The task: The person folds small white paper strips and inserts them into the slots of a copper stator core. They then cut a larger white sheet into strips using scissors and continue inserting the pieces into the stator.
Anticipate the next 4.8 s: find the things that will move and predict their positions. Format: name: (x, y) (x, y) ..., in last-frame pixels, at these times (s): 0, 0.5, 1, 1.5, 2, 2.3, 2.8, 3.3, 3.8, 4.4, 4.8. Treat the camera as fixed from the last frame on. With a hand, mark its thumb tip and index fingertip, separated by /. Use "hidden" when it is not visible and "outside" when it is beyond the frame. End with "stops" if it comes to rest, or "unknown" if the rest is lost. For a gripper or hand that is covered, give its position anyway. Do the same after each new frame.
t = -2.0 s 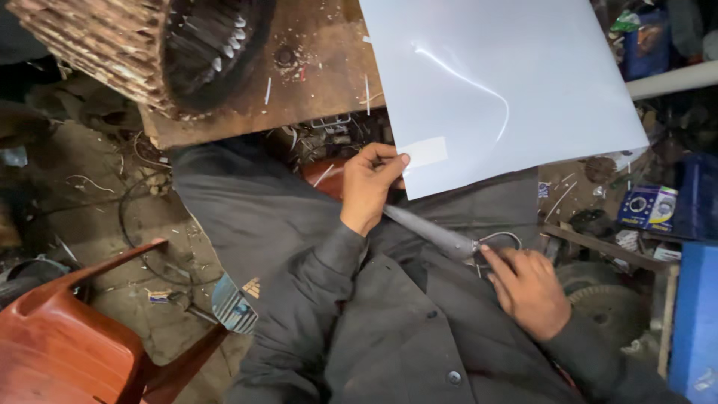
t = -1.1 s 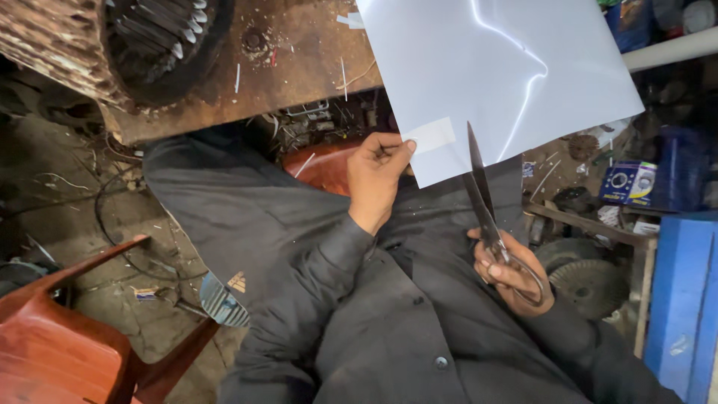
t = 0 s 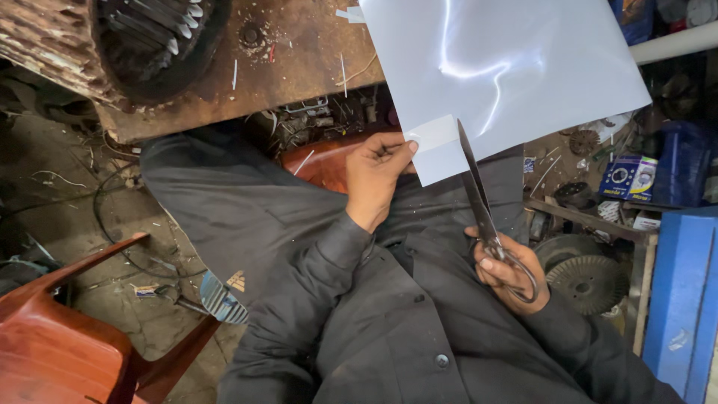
large metal scissors: (489, 233) (482, 232) (469, 207) (460, 190) (450, 168) (455, 189) (464, 216) (461, 216) (451, 205) (444, 197) (434, 178)
large white sheet: (503, 67) (499, 64) (490, 53) (481, 54) (476, 53) (472, 55) (464, 62) (462, 63) (462, 65) (458, 68) (455, 70)
small white template piece: (433, 134) (428, 138) (422, 146) (418, 154) (414, 157) (387, 111) (377, 104) (373, 110) (377, 113) (372, 118) (373, 125)
left hand: (412, 146)/(411, 139) (408, 151)/(405, 144) (402, 154)/(401, 147) (397, 163)/(394, 156) (391, 167)/(393, 161) (363, 127)/(363, 118) (356, 120)/(354, 108) (354, 126)/(350, 114) (354, 129)/(351, 118) (351, 133)/(348, 122) (353, 141)/(349, 130)
right hand: (483, 265)/(469, 233) (481, 261)/(468, 231) (460, 242)/(450, 210) (452, 219)/(443, 197) (443, 201)/(429, 176) (452, 223)/(437, 201) (466, 251)/(445, 233) (461, 249)/(446, 236) (448, 227)/(435, 218) (442, 230)/(427, 203) (439, 208)/(419, 186)

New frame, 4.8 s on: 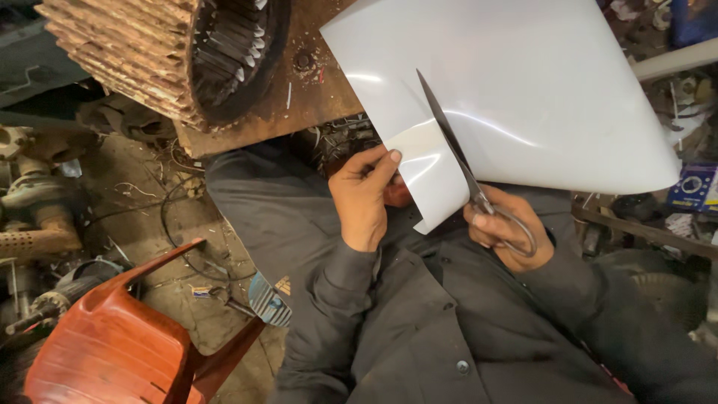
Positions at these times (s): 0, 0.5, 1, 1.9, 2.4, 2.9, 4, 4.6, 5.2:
large metal scissors: (475, 191) (470, 200) (457, 191) (461, 221) (463, 221) (466, 220) (468, 209) (456, 191) (425, 162)
large white sheet: (496, 88) (492, 93) (484, 101) (486, 121) (490, 121) (496, 121) (505, 121) (503, 118) (512, 113)
small white template piece: (415, 140) (405, 139) (401, 155) (363, 106) (364, 108) (366, 113) stops
left hand: (395, 156)/(392, 146) (382, 152)/(381, 144) (380, 167)/(381, 163) (339, 120)/(340, 111) (343, 126)/(338, 116) stops
right hand: (480, 220)/(459, 198) (470, 228)/(453, 200) (459, 221)/(447, 217) (458, 246)/(443, 225) (460, 244)/(444, 230) (464, 242)/(446, 226) (453, 221)/(438, 201) (434, 200)/(423, 189) (418, 187)/(408, 167)

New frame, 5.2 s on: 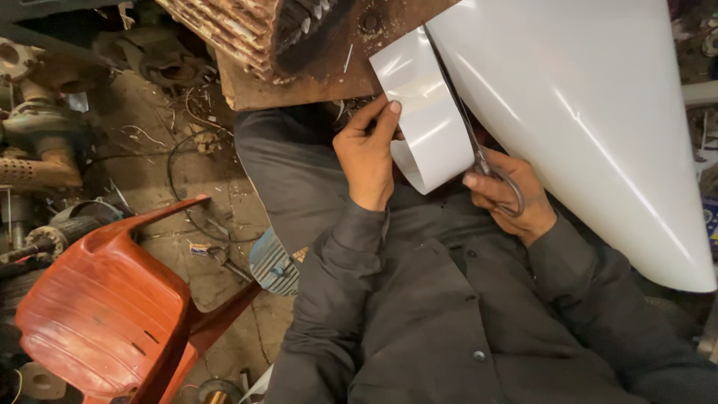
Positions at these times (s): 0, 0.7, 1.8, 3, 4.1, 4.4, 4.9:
large metal scissors: (477, 151) (461, 144) (442, 187) stops
large white sheet: (583, 112) (583, 112) (627, 88) (629, 132) stops
long white strip: (429, 118) (416, 111) (395, 84) (412, 93) (504, 20) (452, 12) (446, 23)
small white template piece: (418, 93) (411, 96) (397, 105) (416, 114) (558, 50) (602, 31) (395, 120)
left hand: (397, 106)/(392, 92) (391, 109)/(386, 95) (378, 103)/(370, 91) (396, 125)/(390, 112) (394, 134)/(389, 124) (377, 120)/(372, 115) (391, 128)/(389, 123)
right hand: (467, 177)/(454, 155) (454, 173)/(449, 143) (591, 182)/(625, 138) (636, 143)/(635, 137) unknown

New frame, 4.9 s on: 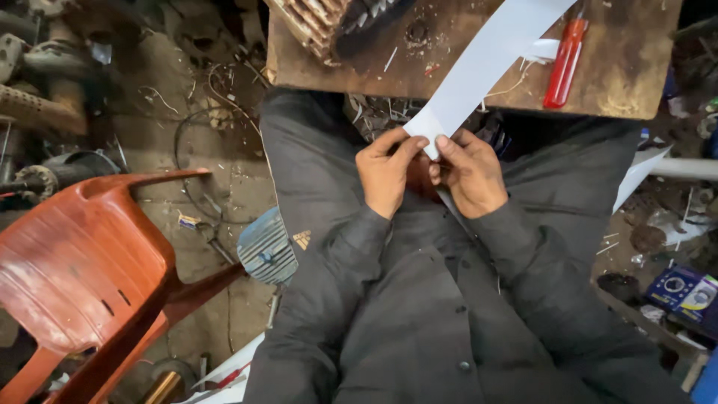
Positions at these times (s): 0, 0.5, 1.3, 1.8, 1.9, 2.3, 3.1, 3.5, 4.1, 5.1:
large metal scissors: (451, 205) (451, 205) (451, 205) (451, 205) (451, 205) (451, 205) (451, 205) (451, 205) (495, 253) (473, 174)
long white strip: (494, 54) (493, 67) (499, 70) (498, 69) (498, 68) (495, 68) (496, 68) (502, 49) (512, 45) (514, 24)
small white template piece: (424, 132) (427, 131) (428, 133) (431, 134) (432, 134) (431, 135) (429, 133) (419, 121) (422, 110) (418, 102)
left hand: (418, 140)/(417, 135) (416, 141)/(413, 126) (418, 144)/(413, 131) (421, 144)/(414, 131) (421, 144)/(414, 131) (421, 145)/(413, 131) (420, 144)/(413, 131) (411, 128)/(406, 117) (412, 117)/(408, 104) (408, 108)/(405, 98)
right hand: (443, 139)/(437, 138) (444, 142)/(440, 133) (442, 148)/(440, 134) (443, 149)/(443, 135) (443, 149)/(443, 135) (443, 148)/(443, 135) (441, 148)/(442, 138) (472, 168)/(466, 169) (511, 291)/(517, 240) (478, 215)/(462, 168)

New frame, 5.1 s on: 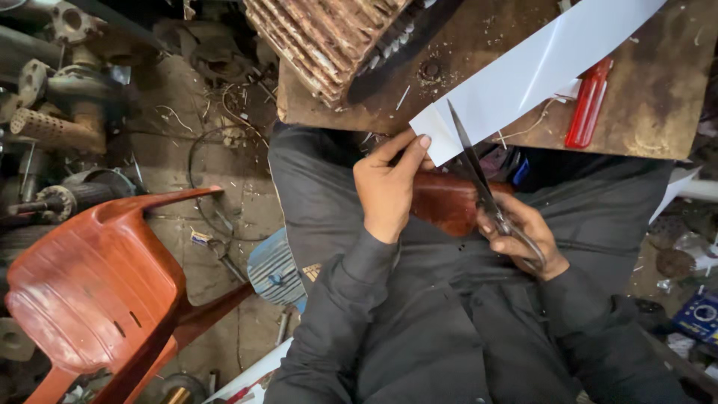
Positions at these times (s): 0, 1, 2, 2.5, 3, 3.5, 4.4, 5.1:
large metal scissors: (490, 204) (490, 205) (484, 191) (521, 299) (519, 293) stops
long white strip: (538, 65) (526, 68) (519, 62) (516, 65) (516, 65) (695, 152) (678, 104) (589, 106)
small white template piece: (435, 135) (432, 136) (430, 134) (400, 136) (414, 136) (473, 89) (488, 169) (487, 166)
small white rectangular piece: hidden hidden hidden hidden hidden (485, 65) (513, 57) (513, 57)
left hand: (425, 141)/(421, 129) (422, 142)/(419, 130) (418, 142)/(415, 130) (398, 146)/(387, 135) (411, 147)/(400, 137) (457, 98)/(437, 66) (475, 170)/(467, 154) (476, 172)/(471, 144)
right hand: (495, 248)/(479, 197) (488, 240)/(481, 199) (477, 219)/(477, 178) (537, 328)/(538, 287) (501, 124)/(502, 117) (685, 187)/(687, 176) (704, 133)/outside (518, 178)/(516, 170)

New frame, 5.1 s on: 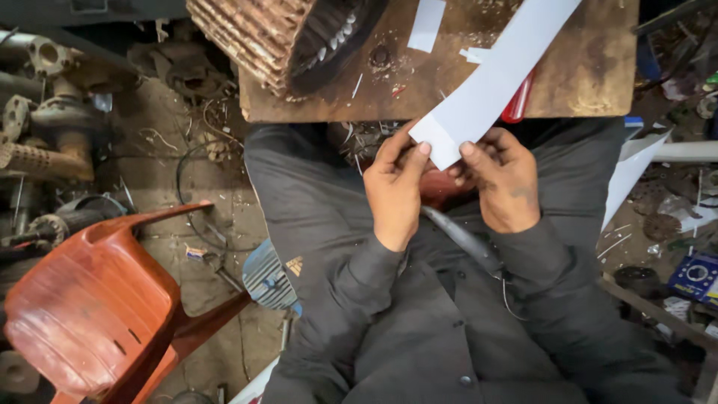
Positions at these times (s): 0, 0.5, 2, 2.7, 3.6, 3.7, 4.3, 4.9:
large metal scissors: (480, 254) (480, 254) (480, 254) (486, 251) (481, 206) (479, 199) stops
long white strip: (507, 67) (525, 82) (523, 78) (499, 69) (504, 72) (503, 69) (505, 68) (499, 65)
small white template piece: (435, 141) (438, 144) (438, 141) (420, 133) (421, 126) stops
left hand: (425, 149)/(417, 123) (422, 150)/(417, 135) (430, 153)/(425, 136) (414, 144)/(409, 131) (413, 134)/(409, 120) stops
right hand: (465, 148)/(464, 141) (453, 157)/(454, 143) (453, 151)/(453, 145) (499, 255)/(504, 243) (488, 250)/(463, 195) (479, 242)/(459, 187) (472, 240)/(460, 190) (475, 229)/(465, 182)

